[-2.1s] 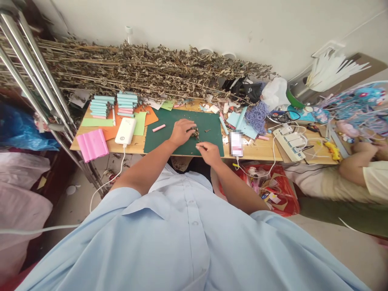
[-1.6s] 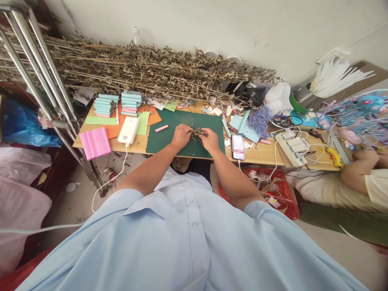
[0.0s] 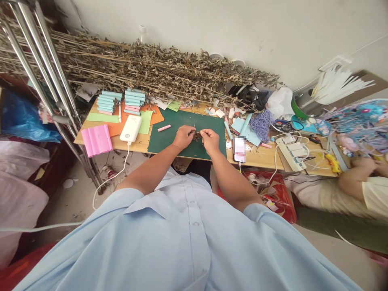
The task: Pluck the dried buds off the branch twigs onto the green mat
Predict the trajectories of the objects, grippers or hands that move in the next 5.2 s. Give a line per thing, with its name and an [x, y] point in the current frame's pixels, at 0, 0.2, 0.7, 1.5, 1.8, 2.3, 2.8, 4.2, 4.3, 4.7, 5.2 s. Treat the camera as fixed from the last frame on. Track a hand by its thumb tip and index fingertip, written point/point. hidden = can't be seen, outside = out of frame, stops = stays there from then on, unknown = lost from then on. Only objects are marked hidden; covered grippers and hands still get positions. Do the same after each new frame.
right hand: [201, 131]/[200, 132] [202, 130]/[201, 131] [199, 133]/[198, 134] [206, 138]/[205, 140] [193, 164]/[192, 163] [199, 137]/[199, 136] [205, 132]/[205, 133] [195, 158]/[194, 158] [204, 146]/[202, 146] [209, 130]/[209, 133] [199, 130]/[197, 133]

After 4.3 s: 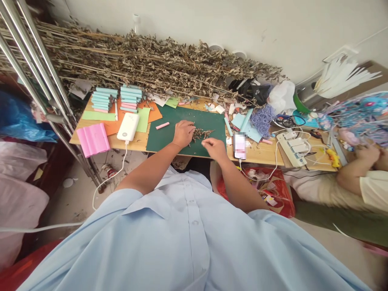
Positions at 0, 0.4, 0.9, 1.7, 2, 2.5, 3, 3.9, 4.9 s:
left hand: [194, 129]/[196, 130] [195, 131]/[198, 131] [197, 132]/[197, 127] [192, 127]/[193, 129] [189, 128]/[193, 123] [196, 131]/[197, 132] [198, 133]/[198, 127] [196, 130]/[195, 131] [199, 134]/[198, 128]
right hand: [203, 143]/[202, 144] [208, 127]/[209, 130] [198, 127]/[197, 130] [200, 138]/[201, 143] [189, 163]/[189, 163] [207, 132]/[208, 135] [200, 130]/[199, 131] [205, 142]/[204, 146] [204, 129]/[206, 125]

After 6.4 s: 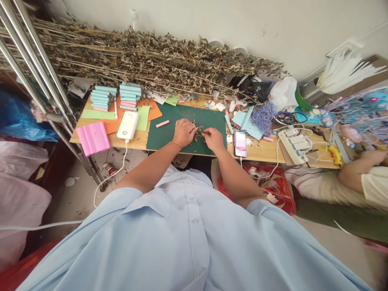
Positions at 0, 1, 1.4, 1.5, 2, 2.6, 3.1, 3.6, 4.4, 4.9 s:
right hand: [204, 135]/[203, 134] [197, 130]/[200, 131] [197, 131]/[201, 133] [199, 130]/[202, 132] [205, 132]/[205, 136] [199, 151]/[198, 150] [205, 138]/[203, 137] [197, 133]/[196, 130] [200, 127]/[199, 129] [198, 128]/[199, 130]

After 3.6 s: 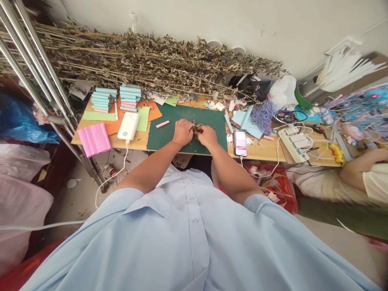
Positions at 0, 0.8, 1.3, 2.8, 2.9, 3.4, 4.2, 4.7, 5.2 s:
left hand: [191, 129]/[195, 128] [197, 130]/[197, 131] [196, 131]/[197, 132] [198, 132]/[197, 135] [198, 130]/[197, 133] stops
right hand: [197, 133]/[196, 130] [200, 127]/[199, 129] [198, 127]/[199, 130] [204, 125]/[204, 131] [205, 127]/[205, 132] [193, 156]/[190, 156] [201, 129]/[198, 129] stops

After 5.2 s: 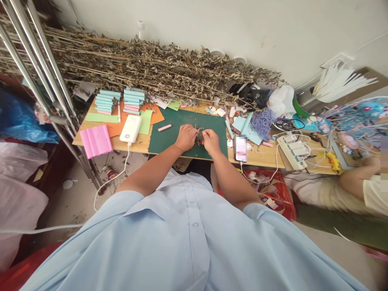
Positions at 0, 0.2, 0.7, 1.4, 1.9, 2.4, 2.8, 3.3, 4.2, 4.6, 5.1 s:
right hand: [202, 132]/[202, 134] [202, 133]/[202, 135] [200, 131]/[201, 135] [200, 132]/[200, 137] [209, 130]/[209, 136] [195, 166]/[194, 167] [206, 138]/[204, 137] [203, 128]/[201, 127] [199, 131]/[199, 129] [201, 133]/[200, 128] [202, 134]/[202, 132]

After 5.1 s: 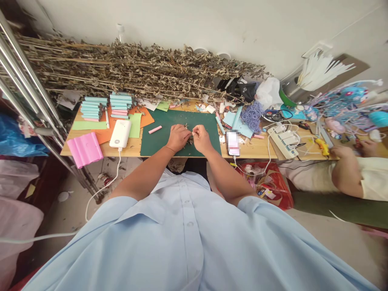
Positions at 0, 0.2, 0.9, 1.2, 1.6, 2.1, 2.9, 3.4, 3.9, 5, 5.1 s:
small clump of dried twigs and buds: [190, 138] [190, 138] [191, 137] [192, 137] [190, 137] [184, 133] [188, 134] [192, 135] [189, 136] stops
left hand: [191, 134]/[191, 136] [190, 133]/[190, 135] [187, 132]/[189, 133] [189, 132]/[190, 133] [185, 130]/[185, 124] [186, 138]/[185, 126] [192, 139]/[186, 124] [191, 134]/[189, 124] [173, 143]/[172, 147] [175, 147]/[174, 149] [175, 147]/[174, 149]
right hand: [194, 133]/[193, 131] [195, 132]/[195, 130] [205, 134]/[201, 133] [202, 135]/[199, 133] [197, 146]/[198, 140] [198, 138]/[196, 135] [203, 137]/[200, 134] [202, 139]/[198, 136] [201, 119]/[199, 119] [200, 78]/[197, 82] [199, 75]/[197, 79]

